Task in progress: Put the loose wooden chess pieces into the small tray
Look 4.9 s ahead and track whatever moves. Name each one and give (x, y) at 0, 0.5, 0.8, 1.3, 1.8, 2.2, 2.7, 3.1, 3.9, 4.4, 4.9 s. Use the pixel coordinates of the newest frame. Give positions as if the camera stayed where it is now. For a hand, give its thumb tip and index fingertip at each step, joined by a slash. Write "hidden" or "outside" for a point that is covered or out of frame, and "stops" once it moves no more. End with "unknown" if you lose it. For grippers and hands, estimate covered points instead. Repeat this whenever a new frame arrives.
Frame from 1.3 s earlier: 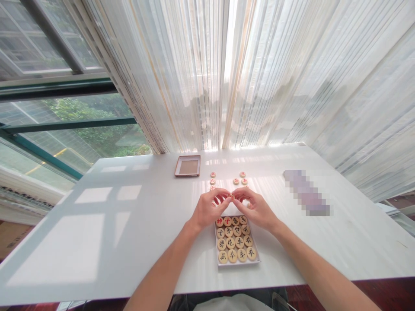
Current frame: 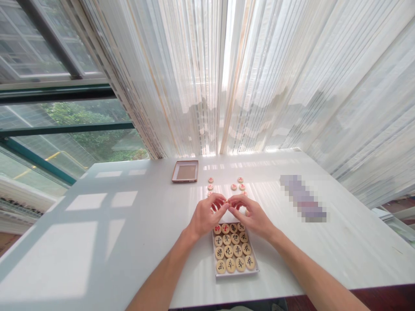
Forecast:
round wooden chess piece with red character: (228, 203) (228, 202) (230, 202) (232, 200) (231, 201) (230, 202) (230, 204) (229, 204) (227, 202) (231, 202) (236, 204)
left hand: (228, 205)/(227, 203) (228, 207)/(229, 201) (228, 205)/(230, 202) (228, 210)/(228, 204) (226, 207)/(227, 200) (228, 207)/(229, 200) (227, 206)/(229, 201) (228, 206)/(229, 200) (227, 207)/(229, 201) (226, 206)/(226, 205) (227, 216)/(228, 217)
right hand: (231, 207)/(228, 203) (232, 207)/(229, 201) (233, 206)/(231, 202) (235, 203)/(234, 198) (234, 205)/(229, 196) (234, 205)/(227, 196) (234, 205)/(228, 197) (233, 206)/(228, 199) (233, 206)/(229, 201) (232, 205)/(234, 203) (238, 208)/(238, 205)

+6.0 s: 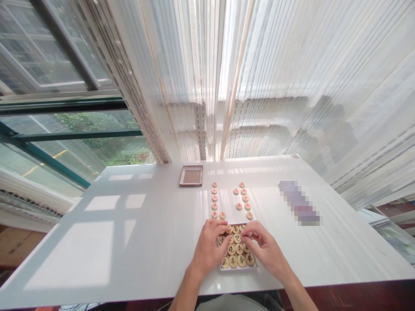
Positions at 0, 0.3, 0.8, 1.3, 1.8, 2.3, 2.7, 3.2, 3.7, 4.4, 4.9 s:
round wooden chess piece with red character: (245, 232) (243, 229) (243, 228) (242, 228) (237, 230) stops
left hand: (228, 237)/(232, 231) (227, 236)/(232, 232) (229, 235)/(232, 224) (228, 236)/(229, 227) (228, 235)/(228, 228) (227, 236)/(227, 227) (221, 239)/(226, 229) (222, 237)/(226, 228) (224, 236)/(226, 228) (220, 236)/(221, 230) (221, 237)/(222, 225)
right hand: (244, 235)/(242, 235) (244, 233)/(243, 228) (248, 231)/(243, 226) (245, 232)/(240, 229) (238, 230)/(238, 232) (237, 230)/(236, 232) (244, 239)/(240, 236) (237, 238)/(235, 236) (235, 237)/(234, 235) (234, 234)/(234, 232) (240, 236)/(240, 232)

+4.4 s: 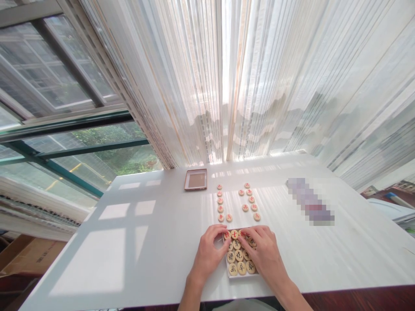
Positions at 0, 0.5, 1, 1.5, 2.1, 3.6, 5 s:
round wooden chess piece with red character: (257, 217) (257, 217) (257, 217) (257, 217) (257, 217) (268, 223) (258, 223)
left hand: (228, 239)/(229, 233) (229, 240)/(229, 228) (215, 212)/(219, 207) (223, 190)/(226, 189) (242, 207)/(244, 204) (270, 226)/(269, 222) (241, 237)/(240, 226)
right hand: (242, 236)/(242, 235) (248, 238)/(248, 234) (271, 237)/(267, 230) (271, 236)/(265, 234) (276, 231)/(268, 231) (290, 226)/(282, 225) (258, 229)/(257, 218)

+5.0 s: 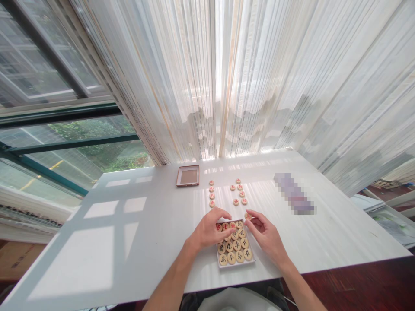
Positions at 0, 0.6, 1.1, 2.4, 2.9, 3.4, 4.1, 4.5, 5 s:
left hand: (232, 229)/(231, 220) (210, 213)/(211, 209) (226, 229)/(223, 216) (232, 236)/(229, 225) (234, 233)/(233, 227) stops

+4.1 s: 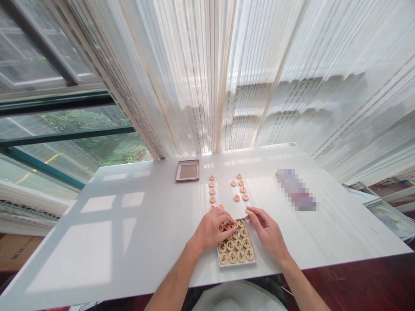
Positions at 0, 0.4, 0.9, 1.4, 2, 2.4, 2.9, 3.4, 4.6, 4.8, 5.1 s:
round wooden chess piece with red character: (248, 212) (246, 213) (248, 214) (249, 215) (247, 218) (245, 219) (241, 222) stops
left hand: (234, 228)/(235, 226) (235, 229)/(235, 226) (235, 228)/(235, 226) (235, 228)/(235, 226) (235, 229)/(235, 226) (235, 228)/(235, 226) (234, 228)/(234, 225) (235, 228)/(234, 226) (220, 230)/(222, 223) stops
right hand: (251, 215)/(247, 209) (250, 217)/(246, 212) (251, 217)/(249, 211) (252, 217)/(248, 214) (249, 220)/(246, 218) (246, 220)/(243, 220) (243, 222)/(242, 224) (243, 223)/(240, 223) (241, 228)/(237, 219) stops

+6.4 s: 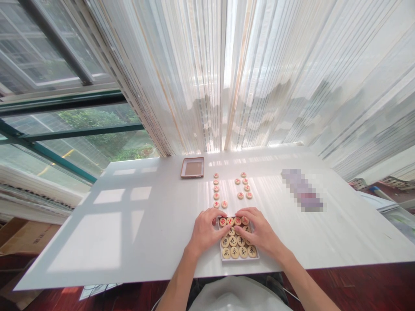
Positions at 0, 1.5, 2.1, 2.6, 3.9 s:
left hand: (229, 226)/(226, 219) (217, 213)/(219, 209) (224, 205)/(226, 205) (225, 207)/(227, 205) (217, 202)/(218, 196)
right hand: (239, 226)/(237, 216) (263, 221)/(259, 218) (264, 217)/(260, 218) stops

